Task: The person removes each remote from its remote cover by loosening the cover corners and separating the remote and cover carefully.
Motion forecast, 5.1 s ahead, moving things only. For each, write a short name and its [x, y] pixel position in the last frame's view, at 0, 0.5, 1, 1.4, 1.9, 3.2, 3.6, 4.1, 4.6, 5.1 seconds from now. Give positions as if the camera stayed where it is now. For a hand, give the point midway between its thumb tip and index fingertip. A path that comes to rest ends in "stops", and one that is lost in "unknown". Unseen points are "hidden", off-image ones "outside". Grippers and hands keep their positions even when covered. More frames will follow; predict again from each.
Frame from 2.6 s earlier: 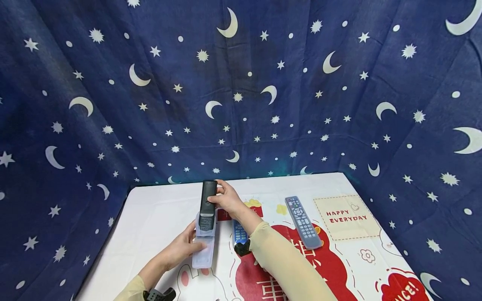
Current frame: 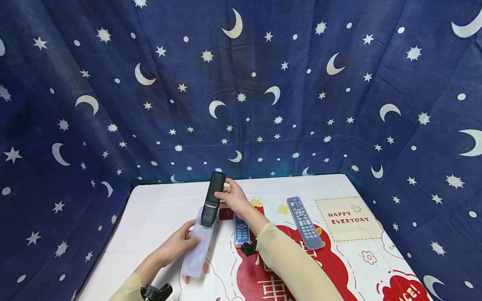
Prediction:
black remote control: [213, 199] [219, 191] [218, 193] [203, 204] [192, 223] [189, 235] stops
long translucent silicone remote cover: [198, 246] [198, 246] [185, 243] [171, 242] [159, 243] [157, 243] [158, 239] [161, 237] stops
left hand: [201, 231] [197, 234] [183, 231] [168, 231] [156, 234] [154, 234] [157, 231] [160, 228] stops
right hand: [218, 188] [225, 182] [221, 189] [207, 206] [197, 220] [194, 241] [196, 241] [197, 241] [198, 238] [229, 224]

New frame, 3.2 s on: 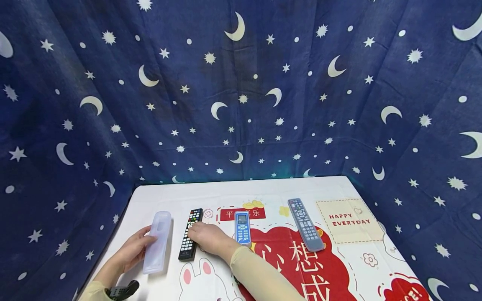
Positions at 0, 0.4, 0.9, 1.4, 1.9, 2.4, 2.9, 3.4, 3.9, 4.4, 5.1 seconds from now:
long translucent silicone remote cover: [158, 242] [160, 239] [162, 237] stops
left hand: [156, 234] [158, 231] [161, 228] [164, 226] [162, 228] [160, 230] [160, 228] [184, 208] [225, 221] [233, 226] [237, 228]
right hand: [195, 242] [197, 242] [198, 241] [200, 238] [230, 225] [249, 218] [252, 219] [254, 216] [256, 219] [253, 223] [250, 226]

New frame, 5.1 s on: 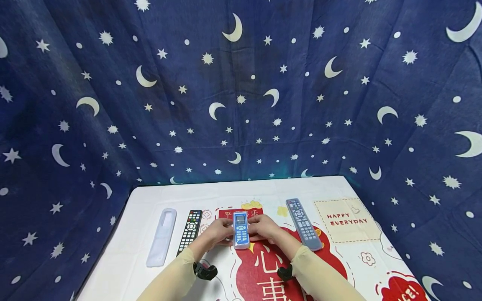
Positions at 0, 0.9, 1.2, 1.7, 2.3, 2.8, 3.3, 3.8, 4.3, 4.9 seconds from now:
small blue and white remote in translucent cover: [241, 230] [240, 223] [239, 219] [238, 216] [239, 216] [240, 219] [238, 226] [240, 235] [240, 238] [241, 226]
left hand: [236, 228] [234, 222] [233, 217] [233, 215] [234, 216] [233, 216] [234, 224] [234, 231] [236, 234] [236, 221]
right hand: [248, 227] [247, 220] [246, 215] [247, 213] [246, 214] [247, 218] [245, 225] [248, 229] [247, 232] [248, 223]

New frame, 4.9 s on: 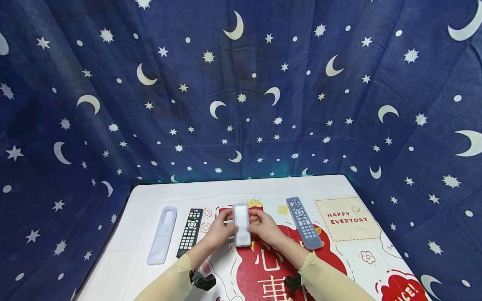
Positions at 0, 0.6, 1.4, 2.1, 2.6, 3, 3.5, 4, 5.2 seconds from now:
right hand: [248, 221] [251, 217] [251, 213] [250, 207] [251, 208] [249, 210] [250, 211] [250, 213] [248, 216]

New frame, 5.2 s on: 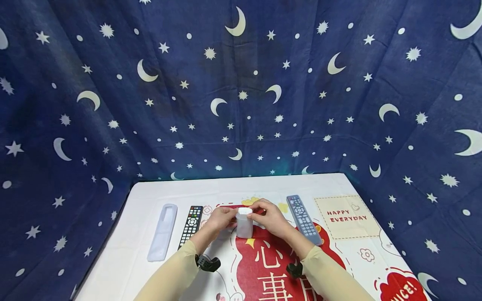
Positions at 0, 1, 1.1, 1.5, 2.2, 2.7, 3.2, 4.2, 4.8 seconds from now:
left hand: [240, 215] [235, 216] [233, 215] [242, 214] [248, 213] [250, 213] [248, 224] [237, 218] [236, 223]
right hand: [249, 214] [248, 209] [248, 209] [247, 204] [248, 207] stops

